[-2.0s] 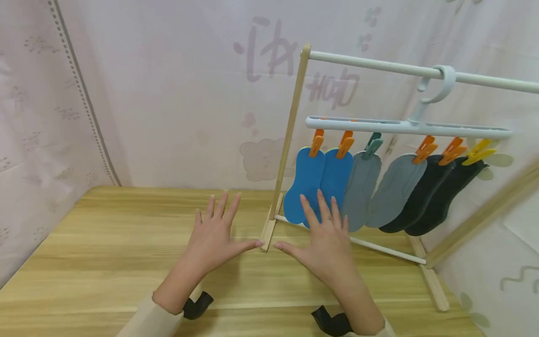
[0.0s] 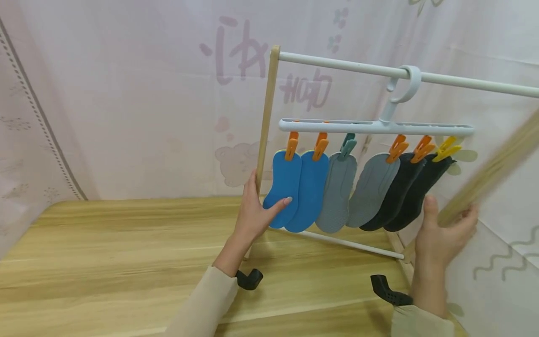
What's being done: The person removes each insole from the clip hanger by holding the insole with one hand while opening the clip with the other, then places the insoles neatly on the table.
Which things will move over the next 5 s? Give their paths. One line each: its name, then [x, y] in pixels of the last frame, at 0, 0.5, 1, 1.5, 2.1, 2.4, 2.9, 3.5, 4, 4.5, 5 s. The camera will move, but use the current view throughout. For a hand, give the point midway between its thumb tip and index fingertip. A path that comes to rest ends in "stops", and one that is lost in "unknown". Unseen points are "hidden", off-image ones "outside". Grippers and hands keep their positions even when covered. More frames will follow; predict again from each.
wooden drying rack with clip hanger: [376, 127] [376, 127] [375, 127] [375, 127] [375, 126] [372, 125] [366, 124] [362, 124] [364, 123] [364, 123] [360, 122]
black insole: [416, 195] [416, 194] [413, 194] [423, 192] [451, 196] [465, 195] [475, 196] [469, 196] [463, 201] stops
black insole: [396, 191] [396, 192] [395, 191] [397, 190] [403, 192] [408, 192] [411, 194] stops
yellow clip: [446, 149] [447, 148] [446, 148] [448, 148] [454, 150] stops
right hand: [460, 200] [453, 207] [454, 207] [451, 207] [450, 204] [445, 200] [438, 197] [439, 196] [450, 204] [451, 209] [451, 202]

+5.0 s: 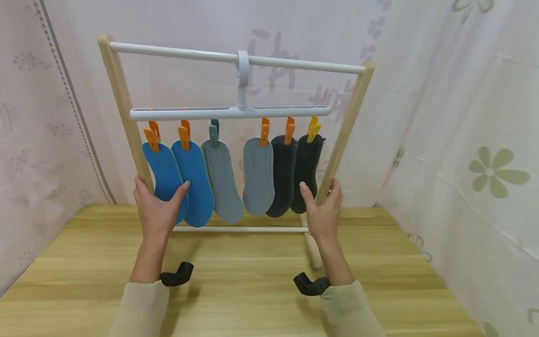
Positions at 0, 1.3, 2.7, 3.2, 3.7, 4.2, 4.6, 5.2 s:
black insole: [307, 171] [308, 171] [306, 173] [306, 173] [307, 178] [308, 182] [308, 191] [306, 192]
left hand: [171, 178] [162, 163] [299, 209] [320, 190] [310, 183] [312, 195] [315, 212] [314, 208]
right hand: [327, 180] [325, 177] [324, 162] [330, 156] [328, 157] [322, 155] [324, 157] [340, 129]

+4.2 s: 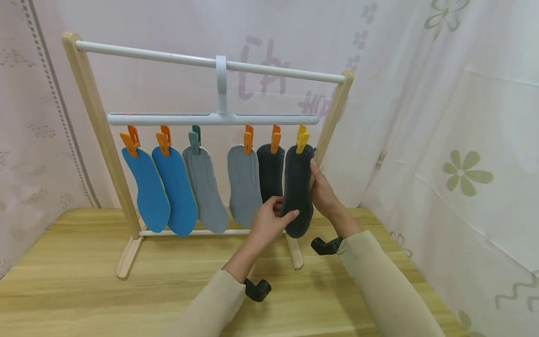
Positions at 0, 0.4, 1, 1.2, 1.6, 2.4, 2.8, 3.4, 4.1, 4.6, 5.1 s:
black insole: [297, 190] [296, 200] [295, 201] [294, 201] [294, 205] [292, 204] [292, 208] [290, 207] [288, 213] [291, 239] [288, 249]
left hand: [302, 204] [304, 221] [303, 218] [301, 218] [302, 220] [304, 228] [303, 229] [300, 230] [295, 226] [302, 246] [300, 253]
right hand: [312, 162] [315, 164] [329, 136] [314, 138] [307, 142] [304, 137] [305, 136] [303, 134] stops

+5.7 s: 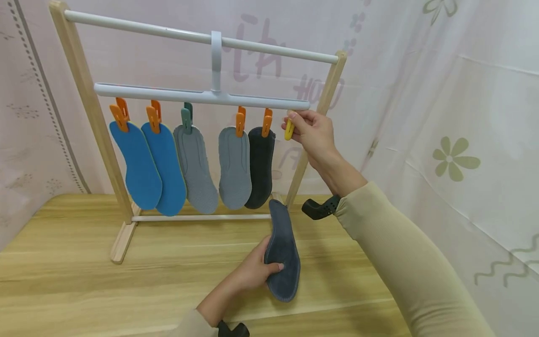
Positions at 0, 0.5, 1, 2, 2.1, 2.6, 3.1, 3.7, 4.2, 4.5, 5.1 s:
left hand: [291, 247] [292, 251] [293, 254] [280, 247] [280, 247] [281, 245] [292, 208] [278, 187] [268, 182] [260, 178] [262, 180]

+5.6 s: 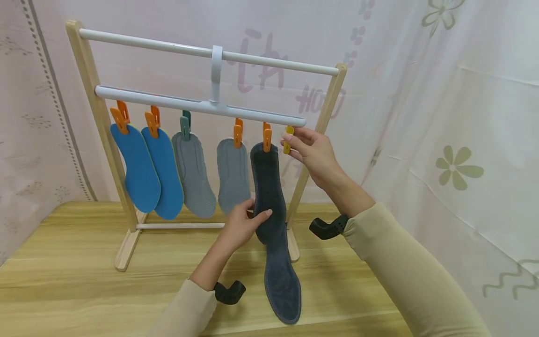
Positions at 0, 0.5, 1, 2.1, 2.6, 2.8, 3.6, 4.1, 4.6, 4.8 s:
right hand: [294, 133] [296, 131] [299, 135] [283, 147] [277, 131] [276, 127] [272, 126] [273, 125] stops

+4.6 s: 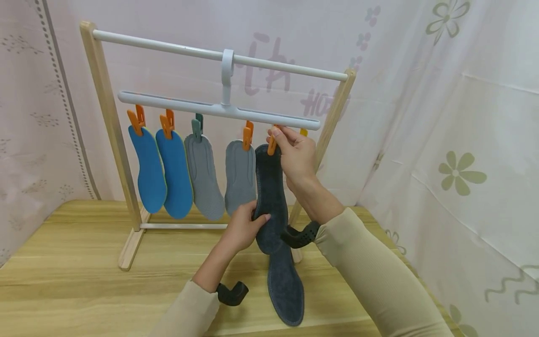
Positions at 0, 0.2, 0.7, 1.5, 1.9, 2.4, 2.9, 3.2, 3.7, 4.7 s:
black insole: [271, 198] [271, 200] [267, 207] [268, 233] [269, 245] [265, 255] [259, 259] [254, 261] [255, 267] [254, 268]
left hand: [280, 212] [280, 213] [276, 220] [276, 237] [277, 245] [273, 256] [269, 259] [264, 262] [264, 268] [262, 247]

